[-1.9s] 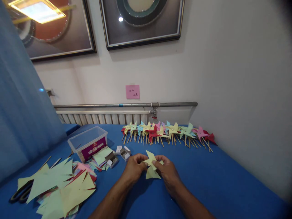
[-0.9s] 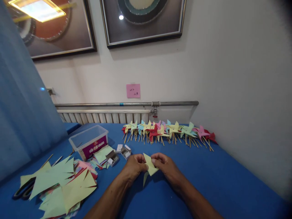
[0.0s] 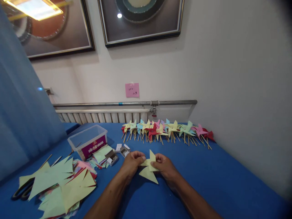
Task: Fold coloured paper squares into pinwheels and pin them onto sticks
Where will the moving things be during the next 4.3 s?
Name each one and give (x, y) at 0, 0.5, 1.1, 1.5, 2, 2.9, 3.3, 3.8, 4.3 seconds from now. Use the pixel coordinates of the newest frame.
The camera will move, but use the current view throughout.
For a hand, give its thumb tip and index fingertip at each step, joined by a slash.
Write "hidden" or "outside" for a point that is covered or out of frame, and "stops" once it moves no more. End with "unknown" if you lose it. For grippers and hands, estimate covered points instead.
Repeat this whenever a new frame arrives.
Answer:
pale yellow paper pinwheel: (151, 166) (154, 158) (153, 159) (152, 162) (151, 166) stops
left hand: (149, 157)/(145, 157) (143, 155)/(141, 156) (149, 163)/(152, 160) (144, 163)/(149, 166) (145, 164)/(148, 167) (144, 164)/(146, 164) (146, 159)/(146, 162) (147, 159)/(146, 163) (149, 164)/(147, 163)
right hand: (149, 162)/(151, 160) (155, 154)/(158, 154) (153, 156)/(155, 155) (151, 158)/(154, 157) (149, 164)/(152, 161) (148, 164)/(150, 162) (149, 162)/(151, 160) (148, 164)/(150, 162) (149, 164)/(149, 161)

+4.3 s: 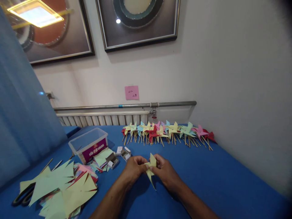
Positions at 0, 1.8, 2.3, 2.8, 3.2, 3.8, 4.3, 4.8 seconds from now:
small metal thumbtack: hidden hidden hidden hidden (142, 161) (149, 166) stops
left hand: (150, 166)/(148, 166) (115, 158)/(114, 158) (113, 159)/(113, 160) (129, 154)/(126, 156) (144, 159)/(142, 160) (146, 167)/(149, 168) (148, 170)/(148, 169) (147, 167)/(148, 169)

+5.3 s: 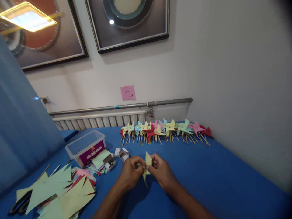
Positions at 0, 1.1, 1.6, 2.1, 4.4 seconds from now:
left hand: (143, 167)/(145, 168) (144, 167)/(145, 168) (144, 167)/(144, 167) (144, 167)/(143, 164) (88, 132)/(89, 136)

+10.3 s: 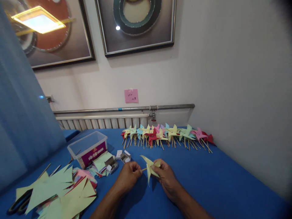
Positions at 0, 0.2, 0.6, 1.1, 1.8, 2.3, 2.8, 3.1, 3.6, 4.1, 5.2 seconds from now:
thin wooden stick: (142, 170) (142, 170) (142, 170) (141, 170) (141, 169) (141, 169) (141, 168) (136, 159) (139, 166) (142, 169) hidden
left hand: (143, 171)/(140, 174) (142, 171)/(140, 174) (141, 171)/(139, 173) (141, 171)/(139, 173) (142, 170)/(139, 173) (141, 171)/(139, 172) (140, 169)/(138, 172) (135, 161)/(133, 165) (140, 166)/(137, 170) (144, 170)/(142, 173) unknown

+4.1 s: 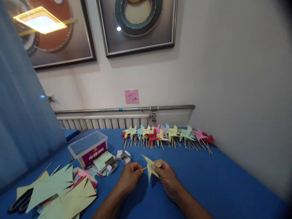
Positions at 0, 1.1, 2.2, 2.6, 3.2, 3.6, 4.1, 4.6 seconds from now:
pale yellow paper pinwheel: (151, 167) (151, 167) (152, 165) (153, 165) (153, 165) (154, 164) (157, 162) (157, 162)
right hand: (151, 164)/(153, 164) (150, 164)/(152, 164) (151, 162)/(153, 163) (151, 162)/(154, 164) (152, 161)/(156, 164) (152, 161)/(156, 164) (156, 160)/(158, 158) (157, 161)/(159, 159)

